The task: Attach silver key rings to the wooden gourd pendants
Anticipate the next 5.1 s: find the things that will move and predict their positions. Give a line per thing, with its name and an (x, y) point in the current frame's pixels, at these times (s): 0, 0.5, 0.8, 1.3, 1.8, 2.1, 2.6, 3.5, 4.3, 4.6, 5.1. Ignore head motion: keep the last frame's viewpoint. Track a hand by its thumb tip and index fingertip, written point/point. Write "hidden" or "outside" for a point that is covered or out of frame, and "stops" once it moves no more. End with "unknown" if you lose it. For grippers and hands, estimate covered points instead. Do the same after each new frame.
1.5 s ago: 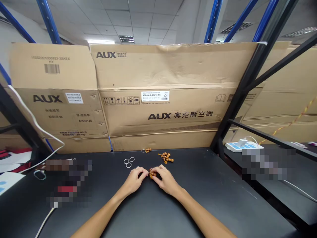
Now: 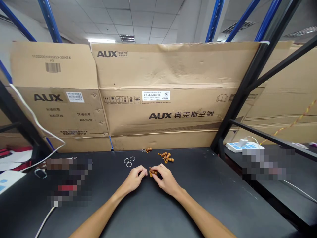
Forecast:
left hand: (147, 169)/(146, 176) (146, 168)/(146, 176) (146, 169)/(146, 176) (146, 169)/(147, 175) (148, 172)/(148, 179) (148, 176)/(148, 181) (149, 176)/(152, 178) (149, 175)/(147, 178) (150, 176)/(147, 181) (150, 178)/(149, 182) (148, 176)/(150, 177)

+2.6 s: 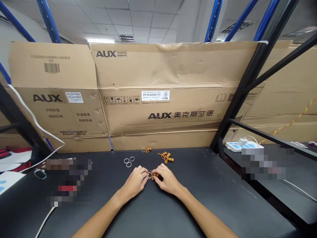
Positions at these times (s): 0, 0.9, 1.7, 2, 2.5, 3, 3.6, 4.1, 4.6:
silver key ring: (150, 175) (149, 175) (148, 173) (149, 174) (148, 173) (146, 153) stops
wooden gourd pendant: (155, 175) (153, 175) (152, 174) (153, 173) (153, 172) (150, 153) stops
silver key ring: (129, 165) (129, 165) (129, 165) (129, 165) (129, 165) (129, 165) (129, 165) (130, 164) (137, 167)
wooden gourd pendant: (170, 159) (170, 159) (170, 159) (170, 159) (170, 159) (170, 159) (170, 159) (170, 159) (155, 165)
left hand: (149, 176)/(152, 178) (148, 175)/(147, 178) (149, 176)/(147, 181) (150, 178)/(149, 182) (148, 176)/(149, 177) (147, 178)/(149, 168) (148, 178)/(150, 168) (147, 177)/(143, 166) (148, 177)/(148, 170)
right hand: (155, 176)/(151, 175) (154, 175)/(151, 173) (154, 175)/(150, 173) (155, 174)/(152, 172) (156, 173)/(153, 168) (152, 178)/(152, 166) unknown

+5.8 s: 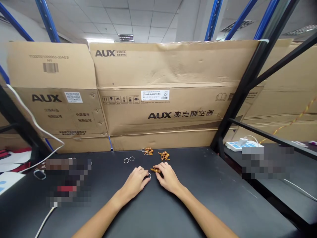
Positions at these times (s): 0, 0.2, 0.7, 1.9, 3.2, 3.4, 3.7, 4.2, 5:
wooden gourd pendant: (155, 170) (155, 170) (153, 171) (151, 175) (153, 173) (152, 174) (153, 174) (152, 174) (153, 171)
left hand: (150, 178)/(150, 177) (150, 178)/(150, 179) (147, 171)/(147, 176) (147, 171)/(148, 177) (149, 175)/(148, 182) (148, 173)/(147, 181) (149, 174)/(146, 183) (148, 174)/(147, 182) (147, 175)/(148, 172)
right hand: (157, 172)/(154, 169) (158, 170)/(156, 169) (156, 172)/(155, 172) (154, 177)/(154, 177) (156, 174)/(156, 175) (155, 174)/(155, 176) (155, 175)/(155, 176) (155, 173)/(155, 175) (156, 172)/(155, 168)

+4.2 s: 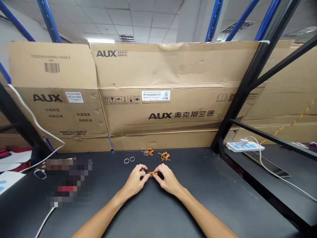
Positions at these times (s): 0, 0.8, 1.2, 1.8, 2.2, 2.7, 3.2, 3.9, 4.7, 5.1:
silver key ring: (149, 175) (148, 171) (141, 157) stops
wooden gourd pendant: (153, 174) (154, 171) (147, 155) stops
silver key ring: (132, 159) (132, 159) (132, 159) (132, 159) (132, 159) (136, 161) (145, 168) (146, 172) stops
wooden gourd pendant: (165, 158) (165, 158) (165, 158) (165, 158) (165, 158) (164, 158) (156, 168) (153, 172) (152, 174) (151, 175)
left hand: (149, 174)/(147, 182) (147, 176)/(148, 173) (150, 179)/(149, 169) (149, 178)/(149, 168) (148, 176)/(148, 168) (144, 171)/(141, 164) (147, 175)/(150, 172) (146, 173)/(147, 176) stops
right hand: (156, 174)/(155, 175) (156, 172)/(156, 169) (154, 175)/(154, 165) (154, 176)/(154, 165) (154, 176)/(154, 166) (164, 165)/(163, 158) (165, 169)/(156, 164) (156, 173)/(152, 171) (154, 175)/(151, 174) (153, 176)/(150, 176)

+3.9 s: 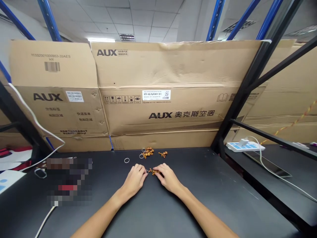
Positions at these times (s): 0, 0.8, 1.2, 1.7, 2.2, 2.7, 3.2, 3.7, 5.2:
right hand: (156, 172)/(152, 170) (154, 175)/(151, 173) (153, 176)/(150, 175) (153, 178)/(149, 178) (155, 175)/(152, 175) (155, 174)/(150, 172) (153, 176)/(151, 175) (151, 178)/(150, 176) (152, 178)/(149, 177)

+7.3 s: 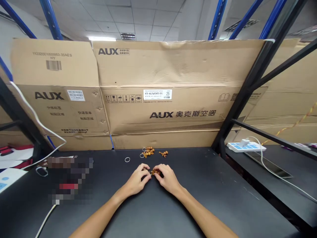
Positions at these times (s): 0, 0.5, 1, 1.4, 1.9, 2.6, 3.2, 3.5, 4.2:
silver key ring: (150, 173) (151, 175) (151, 174) (148, 171) (150, 157) stops
wooden gourd pendant: (155, 172) (155, 173) (155, 172) (152, 167) (152, 154) stops
silver key ring: (127, 159) (127, 159) (127, 159) (127, 159) (127, 159) (127, 159) (140, 164) (148, 167) (146, 171)
wooden gourd pendant: (164, 153) (164, 153) (164, 153) (164, 153) (164, 153) (164, 153) (163, 158) (160, 167) (155, 172)
left hand: (151, 176)/(151, 180) (151, 178)/(150, 183) (151, 178)/(150, 182) (149, 175)/(148, 176) (148, 175)/(147, 165) (148, 175)/(148, 166) (146, 174)/(148, 167) (147, 175)/(151, 170) (147, 173)/(147, 174)
right hand: (156, 173)/(154, 172) (156, 173)/(154, 172) (156, 174)/(154, 171) (156, 172)/(156, 173) (154, 176)/(153, 164) (156, 171)/(157, 162) (168, 160)/(162, 157) (162, 165)/(157, 164) (155, 173)/(153, 172)

